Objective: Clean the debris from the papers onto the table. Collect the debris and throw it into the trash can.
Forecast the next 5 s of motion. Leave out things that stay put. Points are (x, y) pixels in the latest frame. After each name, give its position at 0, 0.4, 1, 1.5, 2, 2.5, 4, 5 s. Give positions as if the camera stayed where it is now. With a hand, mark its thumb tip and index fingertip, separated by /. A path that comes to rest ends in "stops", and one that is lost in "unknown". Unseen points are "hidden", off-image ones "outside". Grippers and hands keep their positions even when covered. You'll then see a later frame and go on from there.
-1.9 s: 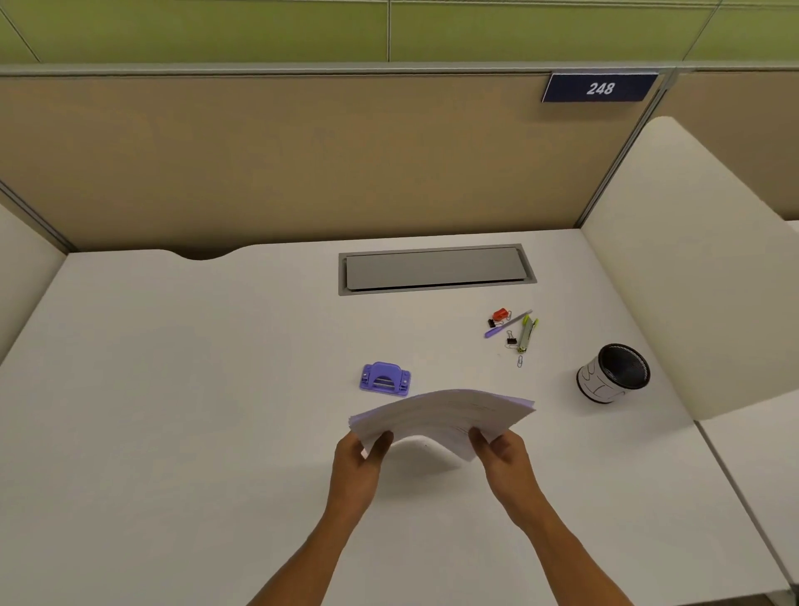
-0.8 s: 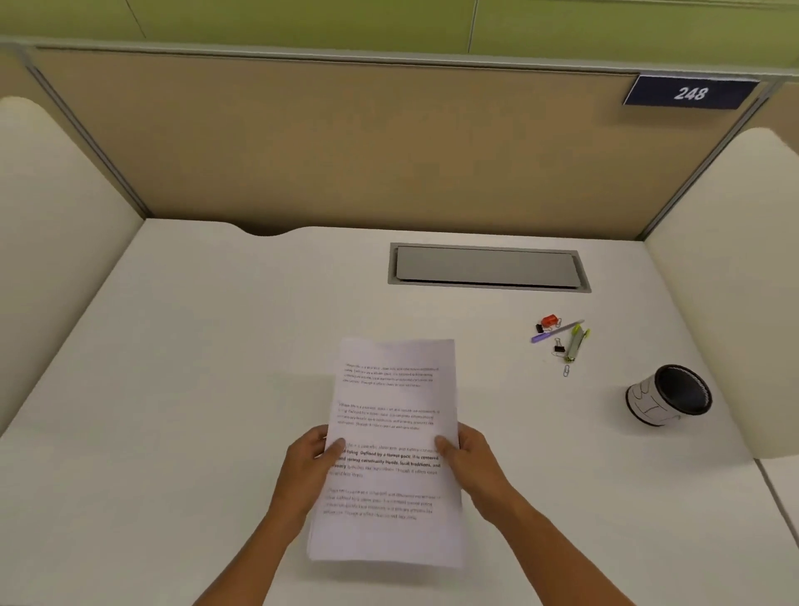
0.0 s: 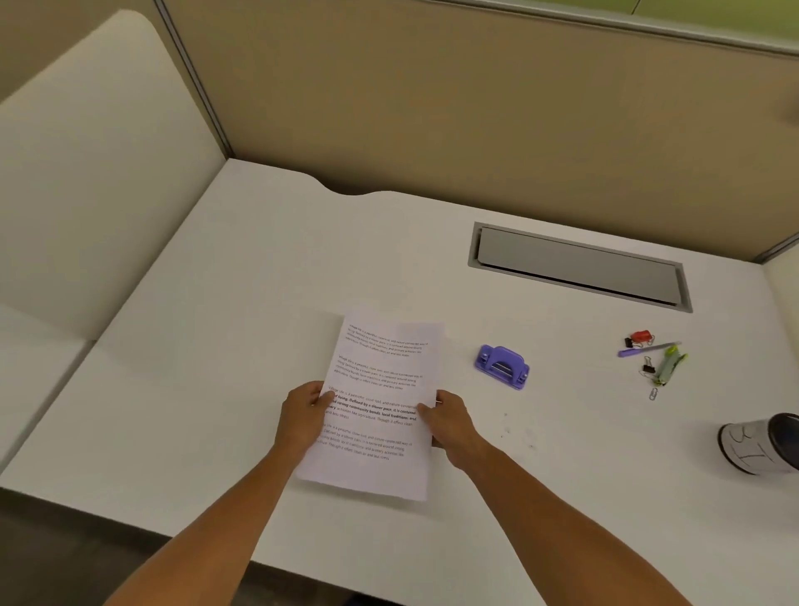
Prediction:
stack of printed white papers: (377, 402) (360, 396) (357, 394) (361, 393) (358, 387) stops
left hand: (330, 394)/(334, 391) (310, 388)/(314, 378) (306, 393)/(307, 374) (346, 408)/(340, 381) (381, 419)/(380, 398) (479, 478)/(446, 413) (517, 497)/(494, 431) (502, 531)/(493, 466)
right hand: (420, 405)/(415, 397) (399, 398)/(401, 392) (406, 407)/(407, 404) (454, 399)/(469, 375) (504, 397)/(499, 374) (538, 446)/(568, 402) (531, 501)/(547, 451) (512, 498)/(512, 443)

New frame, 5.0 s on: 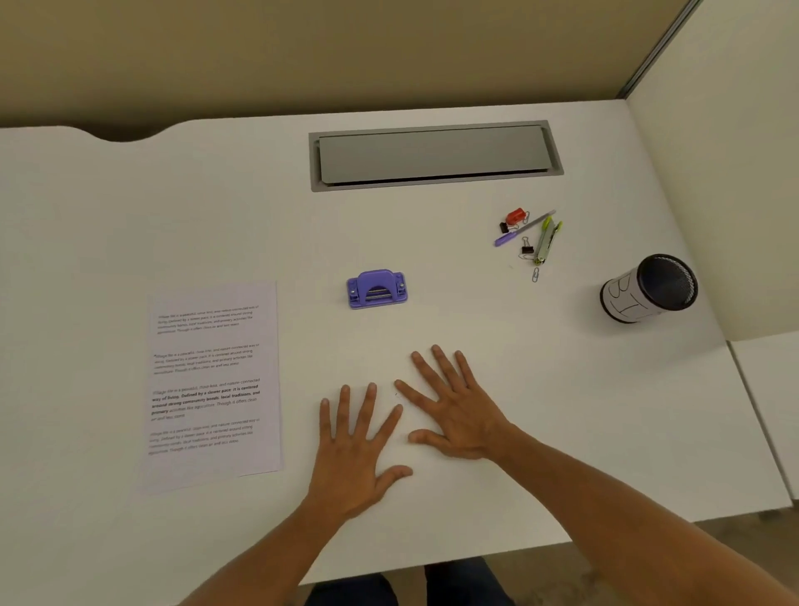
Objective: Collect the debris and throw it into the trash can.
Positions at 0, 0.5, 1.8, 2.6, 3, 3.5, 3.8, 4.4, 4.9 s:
tiny paper scraps: (395, 381) (395, 381) (394, 402) (414, 379) (512, 325) (654, 285) stops
left hand: (408, 469)/(390, 405) (414, 463)/(384, 401) (371, 424)/(343, 378) (369, 423)/(342, 378) (368, 427)/(342, 384) (373, 416)/(338, 390) (372, 414)/(336, 388) (369, 412)/(338, 373) (366, 421)/(342, 378)
right hand: (411, 434)/(401, 377) (407, 453)/(428, 396) (403, 410)/(393, 399) (412, 380)/(431, 374) (517, 323)/(530, 333) (692, 271)/(738, 278) (691, 277)/(682, 273) (677, 276)/(670, 267) (486, 334)/(487, 324)

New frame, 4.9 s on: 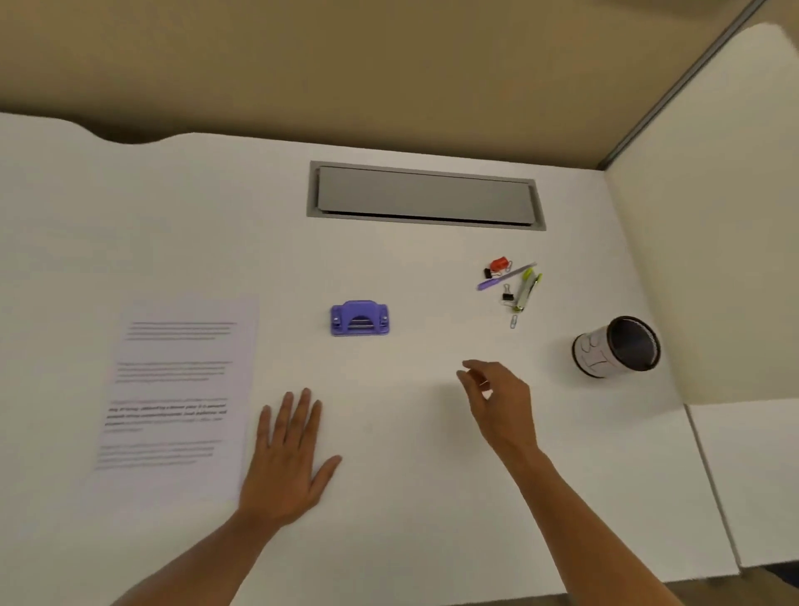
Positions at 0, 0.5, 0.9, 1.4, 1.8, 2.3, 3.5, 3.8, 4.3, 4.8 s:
right hand: (461, 376)/(462, 366) (367, 446)/(372, 416) (367, 433)/(367, 432) (395, 410)/(390, 420) (609, 337)/(606, 341) (645, 337)/(637, 334) (367, 442)/(368, 436) (371, 438)/(376, 425) (363, 439)/(361, 434) (392, 419)/(381, 423)

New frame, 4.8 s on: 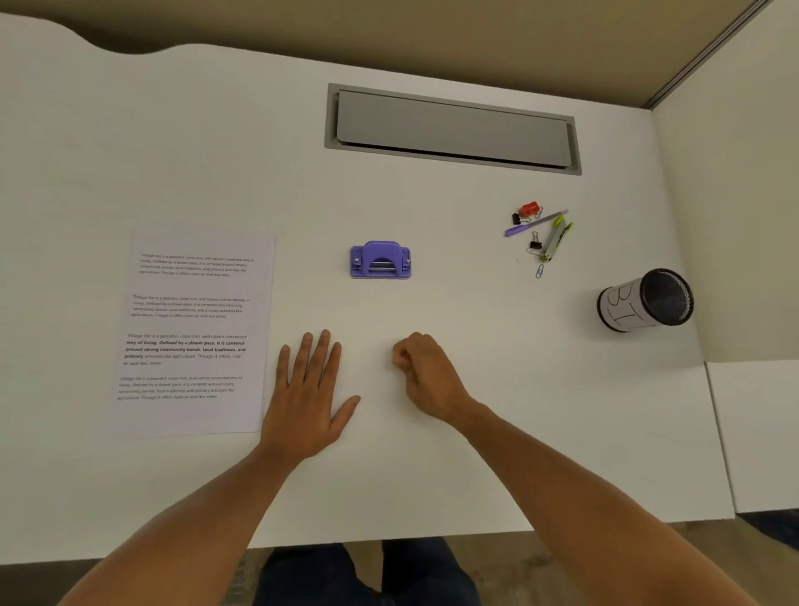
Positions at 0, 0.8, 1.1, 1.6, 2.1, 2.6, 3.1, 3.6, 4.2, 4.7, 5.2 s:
right hand: (414, 363)/(403, 366) (680, 288)/(672, 286) (681, 295)/(669, 289) (564, 312)/(563, 312) (384, 383)/(388, 374) (393, 370)/(393, 374) (452, 343)/(447, 352) (386, 369)/(416, 375) (444, 354)/(435, 354) (659, 282)/(651, 291) (689, 288)/(681, 285)

